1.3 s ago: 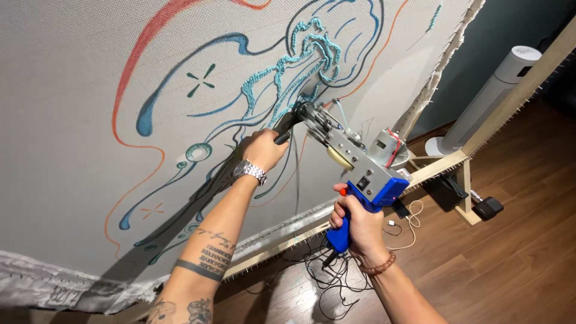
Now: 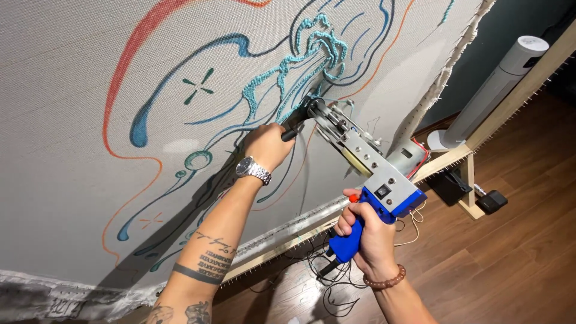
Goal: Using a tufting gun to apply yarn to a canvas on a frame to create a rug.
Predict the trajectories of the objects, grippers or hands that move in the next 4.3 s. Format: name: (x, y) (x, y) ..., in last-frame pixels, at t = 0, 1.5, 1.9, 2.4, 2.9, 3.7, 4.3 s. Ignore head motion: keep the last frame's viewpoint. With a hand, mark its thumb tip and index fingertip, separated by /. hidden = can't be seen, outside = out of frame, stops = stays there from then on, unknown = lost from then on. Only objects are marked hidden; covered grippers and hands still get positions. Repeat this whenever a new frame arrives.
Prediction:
blue and silver tufting gun: (369, 166) (379, 160) (381, 160) (375, 161) (374, 162) (374, 161) (380, 159)
left hand: (291, 141)/(280, 136) (294, 131)/(282, 126) (294, 133)/(282, 128) (293, 135)/(285, 135) (296, 133)/(284, 141) (297, 133)/(287, 133) (296, 126)/(285, 127)
right hand: (353, 206)/(346, 192) (372, 190)/(367, 179) (368, 194)/(361, 182) (361, 202)/(354, 190) (362, 202)/(358, 208) (372, 206)/(375, 197) (371, 199)/(368, 190)

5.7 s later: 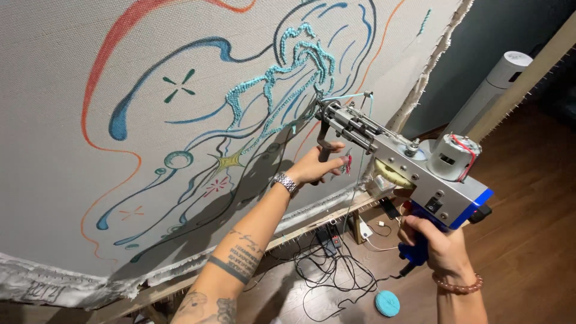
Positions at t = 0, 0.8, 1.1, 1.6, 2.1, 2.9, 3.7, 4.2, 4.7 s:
blue and silver tufting gun: (409, 169) (444, 161) (422, 169) (298, 202) (276, 200) (270, 199) (269, 207) (273, 200) (282, 205)
left hand: (344, 161)/(343, 149) (372, 155)/(376, 158) (348, 174)/(358, 167) (262, 231)/(268, 223) (238, 229)/(248, 225) (233, 221)/(245, 219) (232, 230)/(244, 227) (236, 228)/(247, 230) (242, 226)/(254, 232)
right hand: (409, 220)/(408, 211) (456, 223)/(456, 240) (447, 225)/(441, 209) (359, 145)/(348, 150) (319, 141)/(318, 144) (300, 137)/(307, 137) (327, 116)/(338, 112) (335, 110)/(336, 115) (330, 105)/(332, 107)

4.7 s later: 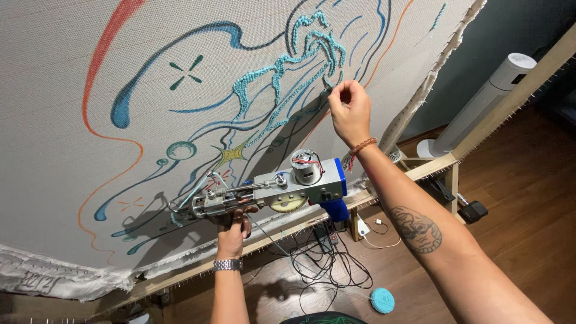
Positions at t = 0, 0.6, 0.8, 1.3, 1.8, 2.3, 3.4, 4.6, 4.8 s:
blue and silver tufting gun: (279, 191) (281, 191) (281, 190) (282, 192) (284, 192) (317, 168) (429, 173) (416, 166) (413, 163)
left hand: (238, 210)/(250, 215) (240, 211)/(254, 209) (240, 211)/(253, 210) (240, 212)/(254, 210) (244, 210)/(260, 208) (271, 202)/(277, 198) (358, 185)/(366, 184) (349, 164)/(347, 160) (347, 164)/(345, 159)
right hand: (333, 92)/(334, 94) (330, 95)/(332, 97) (331, 104)/(333, 102) (320, 104)/(320, 91) (323, 123)/(319, 94) (383, 185)/(352, 186) (454, 210)/(437, 200) (430, 203)/(423, 207) (428, 199)/(420, 205)

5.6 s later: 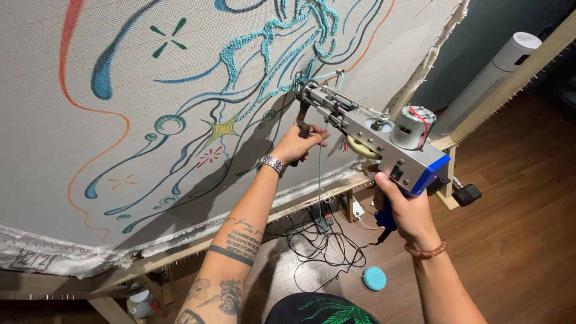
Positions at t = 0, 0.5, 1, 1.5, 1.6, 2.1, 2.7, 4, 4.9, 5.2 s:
blue and silver tufting gun: (376, 140) (361, 143) (345, 135) (352, 129) (355, 130) (379, 136) (421, 144) (430, 155) (439, 153) (436, 153)
left hand: (325, 135)/(323, 132) (316, 128)/(314, 128) (294, 118)/(294, 128) (301, 112)/(299, 123) (304, 112)/(302, 123) (331, 133)/(334, 127) (362, 136)/(365, 139) (303, 110)/(318, 108) (318, 101)/(321, 106) (302, 94)/(304, 99)
right hand: (379, 176)/(382, 188) (352, 181)/(349, 176) (326, 178)/(324, 164) (334, 172)/(334, 159) (337, 173)/(336, 159) (378, 190)/(365, 168) (431, 206)/(407, 184) (443, 218)/(422, 189) (449, 215)/(435, 188) (447, 217)/(433, 189)

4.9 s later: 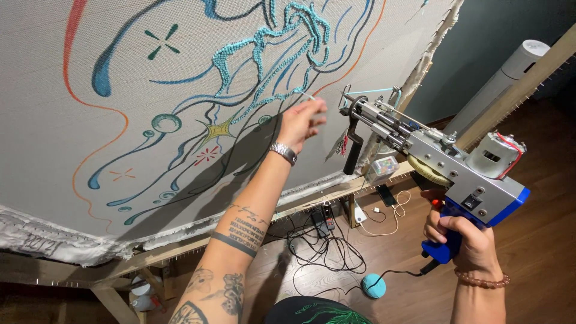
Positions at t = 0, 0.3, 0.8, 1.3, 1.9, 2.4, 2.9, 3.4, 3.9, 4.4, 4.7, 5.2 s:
blue and silver tufting gun: (437, 159) (435, 159) (433, 158) (429, 158) (410, 155) (410, 154) (413, 156) (417, 158) (413, 167) (403, 162) stops
left hand: (320, 105)/(323, 110) (304, 98)/(306, 103) (322, 116)/(319, 120) (321, 128)/(301, 131) (346, 159)/(346, 143) (342, 153)/(351, 151) (345, 162)/(352, 162) (346, 158)/(356, 156) (346, 157)/(353, 166) (335, 168)/(338, 179) (335, 170)/(346, 167) (336, 170)/(347, 166)
right hand: (446, 221)/(433, 194) (444, 223)/(431, 195) (443, 221)/(430, 195) (441, 222)/(430, 195) (426, 218)/(419, 190) (429, 213)/(416, 187) (434, 215)/(412, 188) (438, 217)/(412, 196) (433, 216)/(421, 198) (423, 200)/(419, 186) stops

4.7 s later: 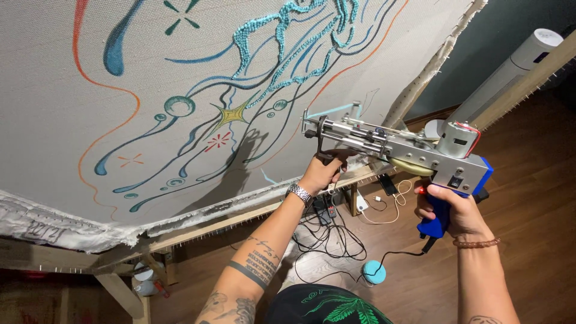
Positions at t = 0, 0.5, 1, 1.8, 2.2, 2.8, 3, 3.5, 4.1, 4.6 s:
blue and silver tufting gun: (414, 154) (415, 154) (419, 158) (420, 156) (416, 147) (413, 138) (411, 136) (391, 133) (357, 130) (365, 126)
left hand: (342, 159)/(353, 156) (343, 159)/(355, 155) (346, 164)/(355, 166) (347, 153)/(356, 149) (352, 135)/(352, 145) (348, 129)/(347, 132) (346, 128)/(345, 131) (343, 121)/(336, 120) (328, 112)/(326, 113) (332, 109)/(330, 106)
right hand: (434, 191)/(429, 175) (435, 190)/(428, 173) (443, 195)/(432, 178) (433, 202)/(424, 185) (424, 196)/(422, 188) (417, 187)/(425, 192) (412, 187)/(420, 188) (391, 178)/(398, 182) (359, 174)/(365, 167) (364, 172)/(358, 159)

